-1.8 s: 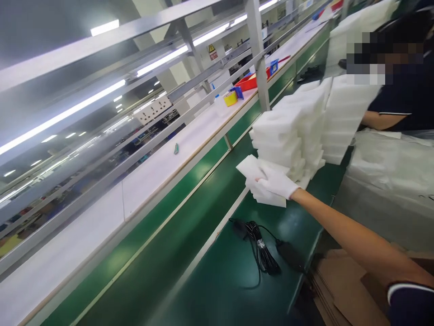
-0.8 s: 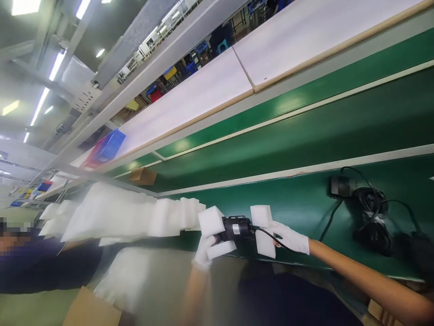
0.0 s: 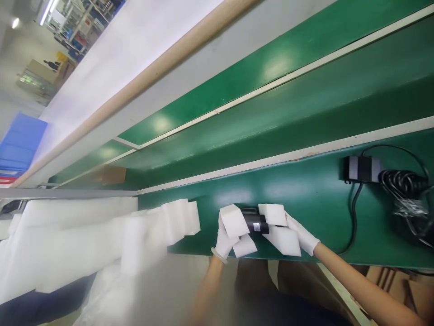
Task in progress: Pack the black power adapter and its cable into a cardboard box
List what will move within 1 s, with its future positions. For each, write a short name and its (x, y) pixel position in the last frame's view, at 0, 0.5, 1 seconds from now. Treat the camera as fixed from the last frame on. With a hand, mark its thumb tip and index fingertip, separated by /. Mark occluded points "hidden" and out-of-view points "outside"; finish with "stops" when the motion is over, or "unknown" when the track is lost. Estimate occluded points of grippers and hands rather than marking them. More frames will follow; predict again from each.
white foam end cap: (279, 228) (263, 204) (275, 215)
white foam end cap: (227, 227) (231, 213) (232, 207)
black cylindrical device: (254, 222) (246, 203) hidden
right hand: (279, 212)/(271, 206) (266, 192)/(261, 189) (287, 221)/(281, 226)

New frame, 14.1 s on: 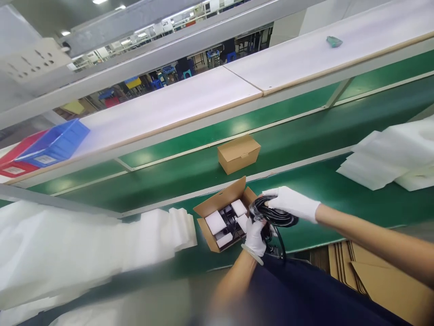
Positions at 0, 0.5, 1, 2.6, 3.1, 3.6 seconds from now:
black power adapter: (267, 234) (268, 248) (253, 244) stops
coiled black cable: (274, 212) (252, 217) (260, 203) hidden (233, 200) (233, 205)
left hand: (272, 221)/(268, 207) (240, 212)/(253, 208) unknown
right hand: (270, 206)/(260, 206) (249, 214)/(244, 207) (258, 198)/(256, 199) unknown

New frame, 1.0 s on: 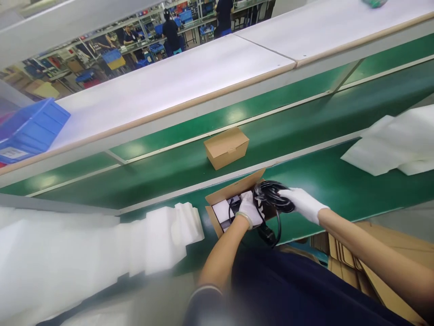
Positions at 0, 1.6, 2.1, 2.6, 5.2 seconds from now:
black power adapter: (267, 235) (267, 235) (267, 235) (267, 235) (232, 216)
coiled black cable: (275, 196) hidden (243, 194) (243, 197) (240, 194)

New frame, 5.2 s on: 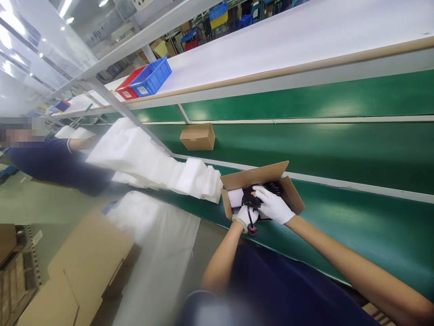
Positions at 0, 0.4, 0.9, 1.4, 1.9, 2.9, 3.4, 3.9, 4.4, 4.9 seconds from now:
black power adapter: (252, 199) (249, 206) (255, 207) (262, 205) (263, 201) (264, 202) (265, 201) (265, 200) (265, 197) (266, 193)
left hand: (264, 209)/(263, 200) (248, 222)/(251, 220) (258, 223)/(259, 202) (264, 220)/(263, 194) (271, 214)/(265, 189) unknown
right hand: (259, 202)/(250, 195) (265, 202)/(250, 198) (262, 207)/(264, 200) (266, 212)/(272, 204) (269, 211)/(271, 204) (277, 212)/(267, 200) (273, 206)/(268, 197) (269, 200)/(269, 198) (282, 228)/(277, 229) (258, 224)/(247, 217)

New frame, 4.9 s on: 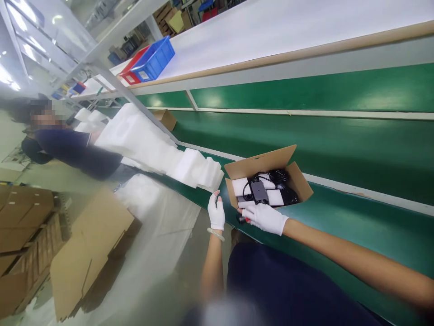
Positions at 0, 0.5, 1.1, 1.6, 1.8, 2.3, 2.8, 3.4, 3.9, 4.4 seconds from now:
left hand: (218, 199)/(219, 192) (237, 206)/(235, 198) (255, 208)/(247, 190) (272, 202)/(267, 182) (284, 202)/(287, 184) (279, 189)/(279, 183) (237, 205)/(230, 193) (246, 206)/(244, 198) (251, 209)/(251, 203) (261, 207)/(258, 201)
right hand: (248, 218)/(238, 210) (243, 203)/(244, 202) (249, 201)/(246, 197) (297, 197)/(299, 184) (284, 206)/(285, 191) (289, 171)/(283, 172) unknown

